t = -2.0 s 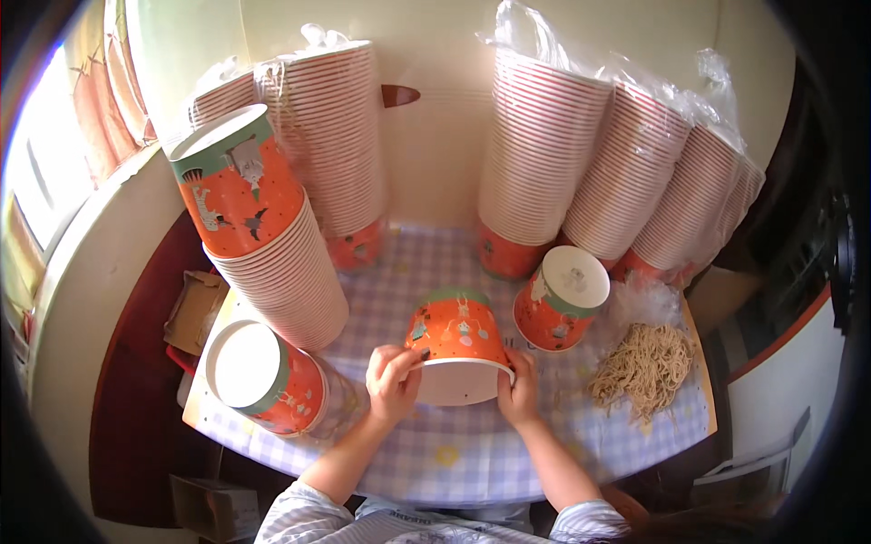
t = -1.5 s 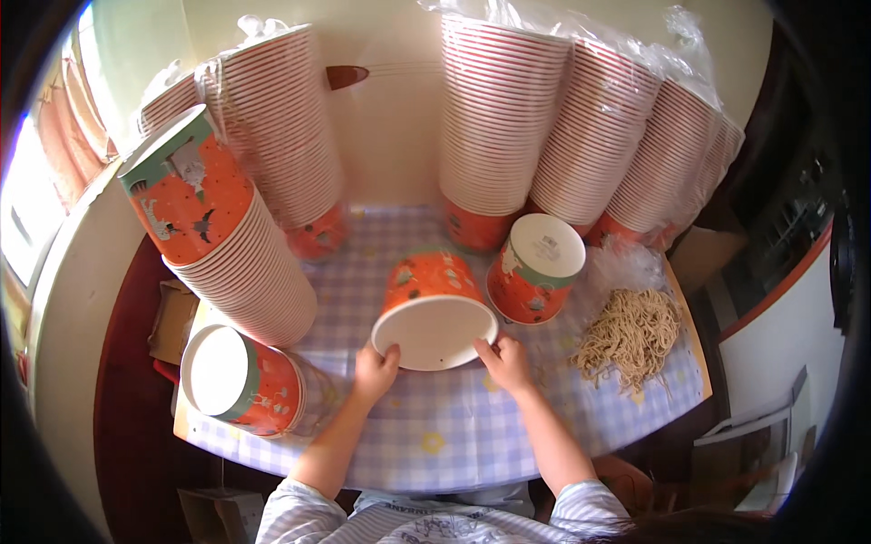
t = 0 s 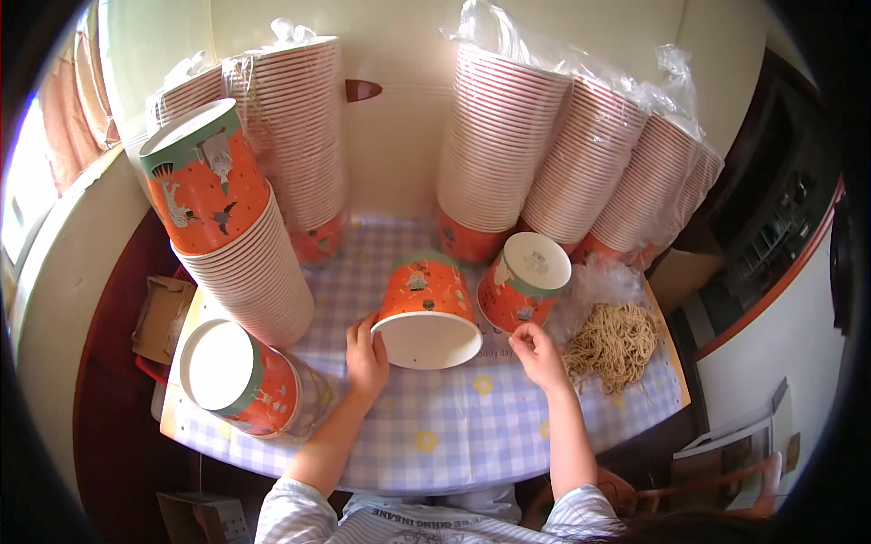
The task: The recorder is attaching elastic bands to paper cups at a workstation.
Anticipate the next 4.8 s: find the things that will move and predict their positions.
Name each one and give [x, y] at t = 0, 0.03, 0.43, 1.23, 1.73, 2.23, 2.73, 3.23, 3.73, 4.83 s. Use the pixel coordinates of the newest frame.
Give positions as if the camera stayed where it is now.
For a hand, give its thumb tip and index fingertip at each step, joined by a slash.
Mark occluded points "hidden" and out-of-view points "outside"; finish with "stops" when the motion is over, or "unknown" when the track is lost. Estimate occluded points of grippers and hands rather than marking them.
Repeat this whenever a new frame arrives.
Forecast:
piece of tan twine: [514, 336] [510, 331] [475, 307] [456, 329] [450, 333] [456, 334] [463, 318] [456, 340] [453, 339] [451, 346]
left hand: [377, 335]/[373, 313] [375, 334]/[371, 312] [371, 305]/[374, 284] [451, 327]/[457, 344] [450, 339]/[443, 337] [452, 344]/[441, 341] [469, 363]/[453, 363] [455, 350]/[442, 339] [453, 350]/[439, 339] [438, 357]/[443, 353]
right hand: [509, 340]/[513, 342] [510, 334]/[513, 336] [482, 305]/[484, 303] [464, 325]/[469, 321] [459, 336]/[459, 328] [464, 334]/[465, 328] [466, 322]/[468, 316] [464, 338]/[466, 334] [460, 340]/[462, 337] [458, 348]/[465, 344]

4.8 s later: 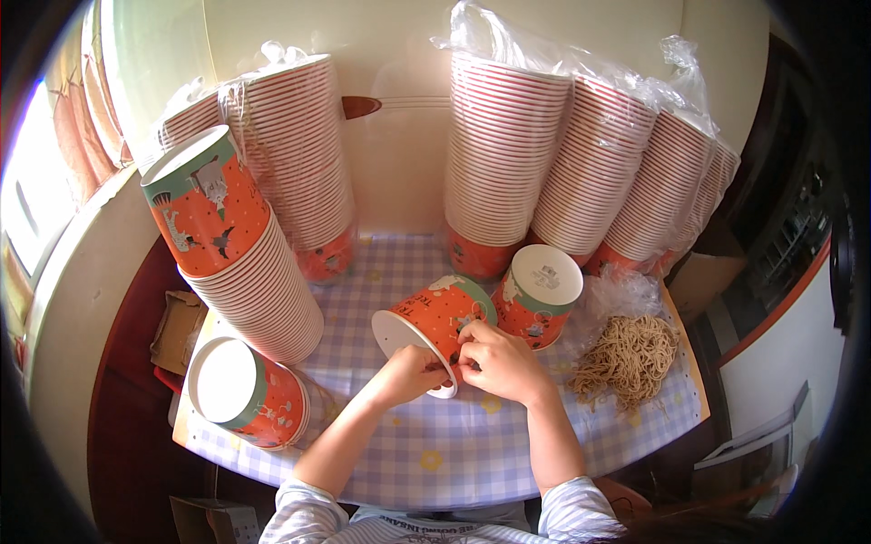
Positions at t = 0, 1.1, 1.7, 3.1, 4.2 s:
orange printed paper bucket: [433, 326] [432, 328] [378, 364] [413, 354] [379, 355]
piece of tan twine: [456, 364] [450, 370] [434, 369] [449, 355] [441, 357]
left hand: [444, 374]/[451, 370] [442, 379]/[444, 373] [425, 376]/[422, 372] [419, 350]/[418, 347] [430, 355]/[434, 358]
right hand: [464, 366]/[470, 363] [456, 372]/[462, 367] [441, 385]/[441, 373] [524, 349]/[529, 334] [441, 362]/[441, 359]

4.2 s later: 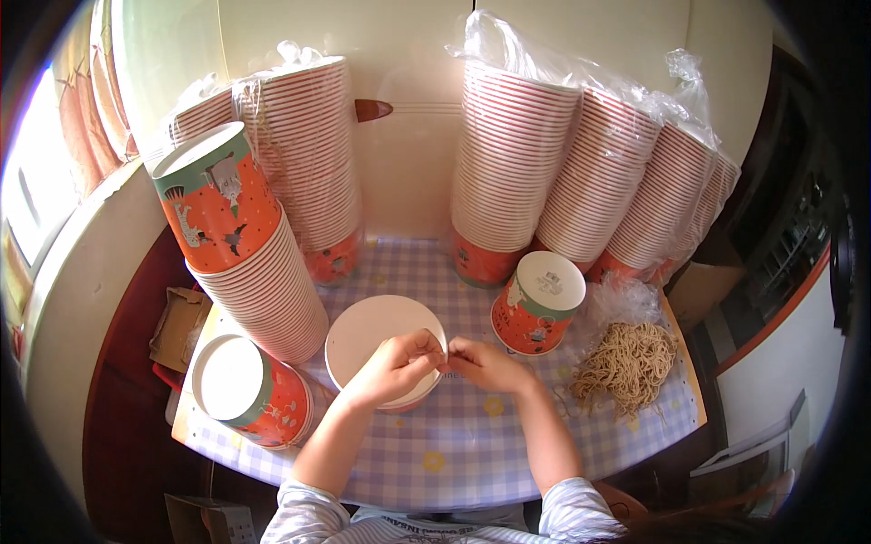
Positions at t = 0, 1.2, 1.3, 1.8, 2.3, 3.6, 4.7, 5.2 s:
piece of tan twine: [446, 359] [462, 366] [461, 366] [458, 358] [447, 363] [450, 356] stops
left hand: [437, 357]/[440, 359] [454, 372]/[460, 358] [456, 376]/[462, 362] [451, 369]/[450, 363] [438, 359]/[438, 355] [444, 373]/[440, 367] [446, 365]/[440, 359] [443, 366]/[439, 349]
right hand: [446, 365]/[446, 362] [481, 376]/[470, 379] [480, 375]/[469, 377] [464, 368]/[461, 356] [458, 383]/[459, 381] [451, 355]/[452, 356] stops

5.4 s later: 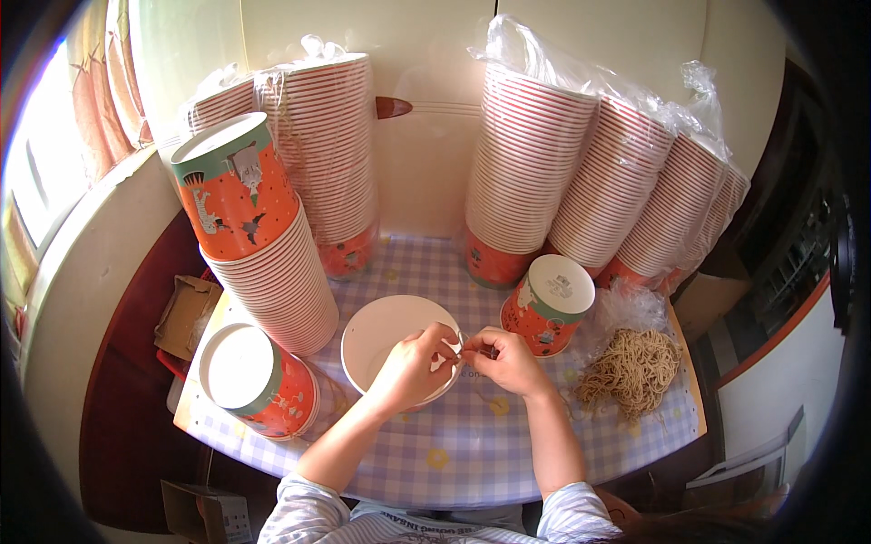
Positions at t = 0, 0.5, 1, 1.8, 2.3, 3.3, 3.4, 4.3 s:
orange printed paper bucket: [400, 351] [400, 351] [400, 351] [400, 351] [400, 351] [400, 351] [400, 351] [431, 308]
left hand: [451, 363]/[449, 342] [453, 361]/[447, 340] [455, 366]/[451, 345] [462, 364]/[455, 361] [450, 349]/[449, 350] [441, 348]/[433, 345] [441, 348]/[433, 347] [413, 348]/[415, 343]
right hand: [462, 356]/[461, 350] [466, 357]/[465, 348] [467, 370]/[465, 353] [471, 353]/[474, 351] [471, 355]/[471, 352] [466, 374]/[467, 371] [465, 375]/[464, 373] [484, 354]/[486, 351]

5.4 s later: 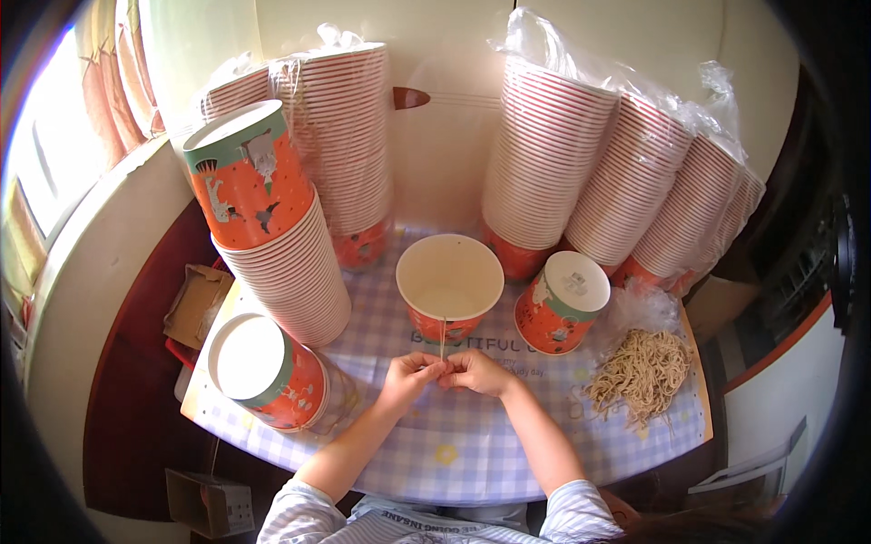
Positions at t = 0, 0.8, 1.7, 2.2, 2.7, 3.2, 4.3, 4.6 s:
orange printed paper bucket: [449, 287] [449, 287] [449, 287] [454, 297] [450, 297] [444, 295] [443, 299] [469, 324]
piece of tan twine: [442, 348] [425, 357] [429, 357] [433, 364] [426, 383] [430, 382] [511, 424] [611, 383]
left hand: [440, 363]/[443, 362] [424, 353]/[427, 354] [434, 360]/[430, 356] [430, 355]/[434, 357] [431, 348]/[435, 351] [437, 341]/[439, 347] [402, 329]/[410, 313] [478, 378]/[483, 368]
right hand: [440, 381]/[439, 381] [428, 415]/[432, 413] [424, 413]/[433, 407] [438, 412]/[436, 412] [438, 432]/[435, 434] [437, 438]/[439, 436] [640, 488]/[621, 493] [658, 398]/[609, 405]

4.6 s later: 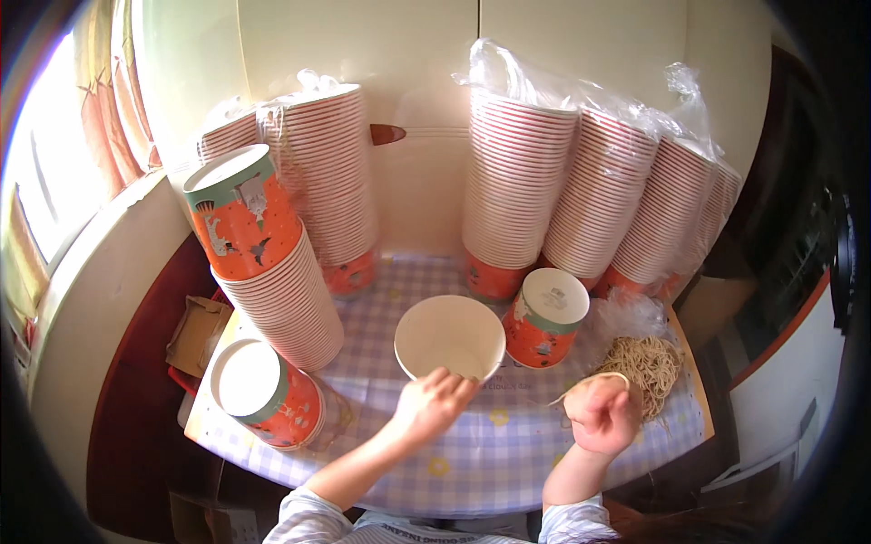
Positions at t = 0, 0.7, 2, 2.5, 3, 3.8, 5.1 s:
orange printed paper bucket: [449, 341] [485, 349] [490, 344] [470, 351] [477, 347] [505, 327] [506, 379]
piece of tan twine: [578, 386] [507, 351] [469, 378] [480, 376] [481, 380] [498, 401] [499, 393]
left hand: [462, 392]/[466, 383] [483, 362]/[486, 351] [430, 323]/[437, 322] [438, 325]/[441, 319] [440, 326]/[442, 319] [434, 330]/[449, 321] [463, 359]/[465, 349]
right hand: [628, 397]/[580, 407] [505, 354]/[481, 338] [460, 364]/[462, 355] [485, 355]/[485, 350] [484, 358]/[485, 352] [475, 366]/[471, 357] [474, 354]/[476, 353]

